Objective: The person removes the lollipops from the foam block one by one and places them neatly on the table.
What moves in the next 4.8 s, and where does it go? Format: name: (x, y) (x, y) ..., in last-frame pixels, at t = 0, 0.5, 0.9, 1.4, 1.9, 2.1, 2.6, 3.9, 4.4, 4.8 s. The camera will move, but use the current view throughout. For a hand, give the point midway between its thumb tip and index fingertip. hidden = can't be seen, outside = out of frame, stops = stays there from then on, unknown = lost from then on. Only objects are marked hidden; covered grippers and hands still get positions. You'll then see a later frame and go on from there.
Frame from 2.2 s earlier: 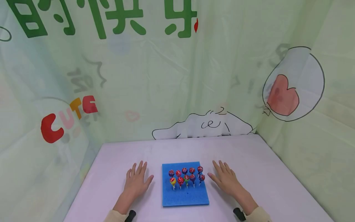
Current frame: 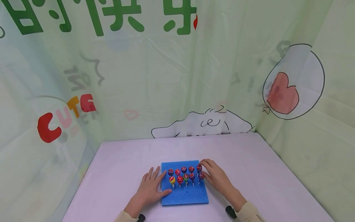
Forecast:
purple lollipop: (199, 168) (199, 166) (199, 164) (203, 163) (207, 167) (209, 172) stops
right hand: (208, 168) (208, 166) (208, 164) (212, 163) (216, 167) (217, 171) (218, 173) (217, 173) (216, 171) (213, 172)

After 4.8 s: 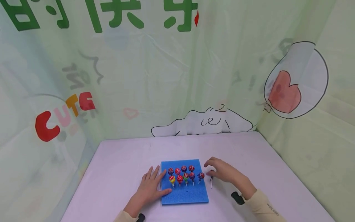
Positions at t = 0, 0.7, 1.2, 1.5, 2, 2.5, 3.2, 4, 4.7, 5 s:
purple lollipop: (201, 176) (201, 176) (202, 176) (201, 176) (201, 175) (200, 172) (203, 173) (210, 170) (219, 171) (220, 172)
right hand: (214, 171) (208, 175) (208, 176) (207, 176) (208, 175) (208, 172) (211, 172) (218, 171) (226, 172) (227, 172)

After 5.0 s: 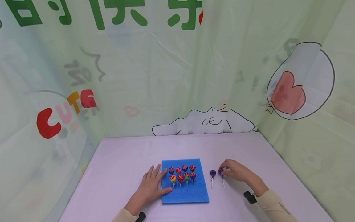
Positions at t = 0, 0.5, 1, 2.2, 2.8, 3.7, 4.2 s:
right hand: (228, 172) (226, 172) (225, 171) (211, 165) (203, 168) (201, 168) (200, 169)

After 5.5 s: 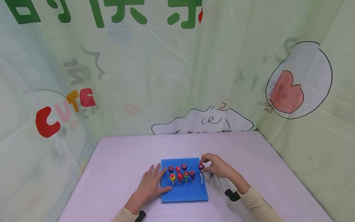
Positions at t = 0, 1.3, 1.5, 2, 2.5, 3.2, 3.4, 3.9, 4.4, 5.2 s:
purple lollipop: (201, 167) (218, 168) (220, 168) (224, 169) stops
right hand: (209, 168) (225, 169) (228, 168) (232, 169) (233, 170) (232, 170) (232, 169) (230, 168) (228, 168) (216, 170)

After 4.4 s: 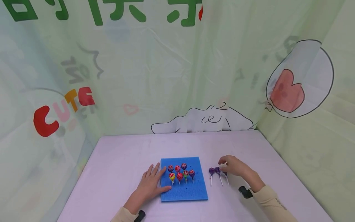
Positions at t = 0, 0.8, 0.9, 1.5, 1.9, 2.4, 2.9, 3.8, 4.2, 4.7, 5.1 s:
purple lollipop: (192, 173) (192, 173) (192, 173) (192, 173) (192, 173) (192, 173) (192, 173) (193, 169) (195, 167) (204, 168) (211, 170)
right hand: (227, 167) (216, 169) (213, 168) (199, 172) (199, 173) (199, 174) (199, 174) (201, 170) (202, 167) (211, 168) (218, 169)

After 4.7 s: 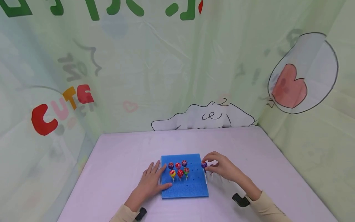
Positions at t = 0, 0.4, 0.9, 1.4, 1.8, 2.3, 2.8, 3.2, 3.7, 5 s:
purple lollipop: (204, 165) (211, 167) (222, 165) (231, 165) (233, 167) stops
right hand: (212, 165) (219, 166) (229, 165) (238, 164) (240, 166) (239, 166) (239, 166) (239, 166) (238, 166) (236, 163)

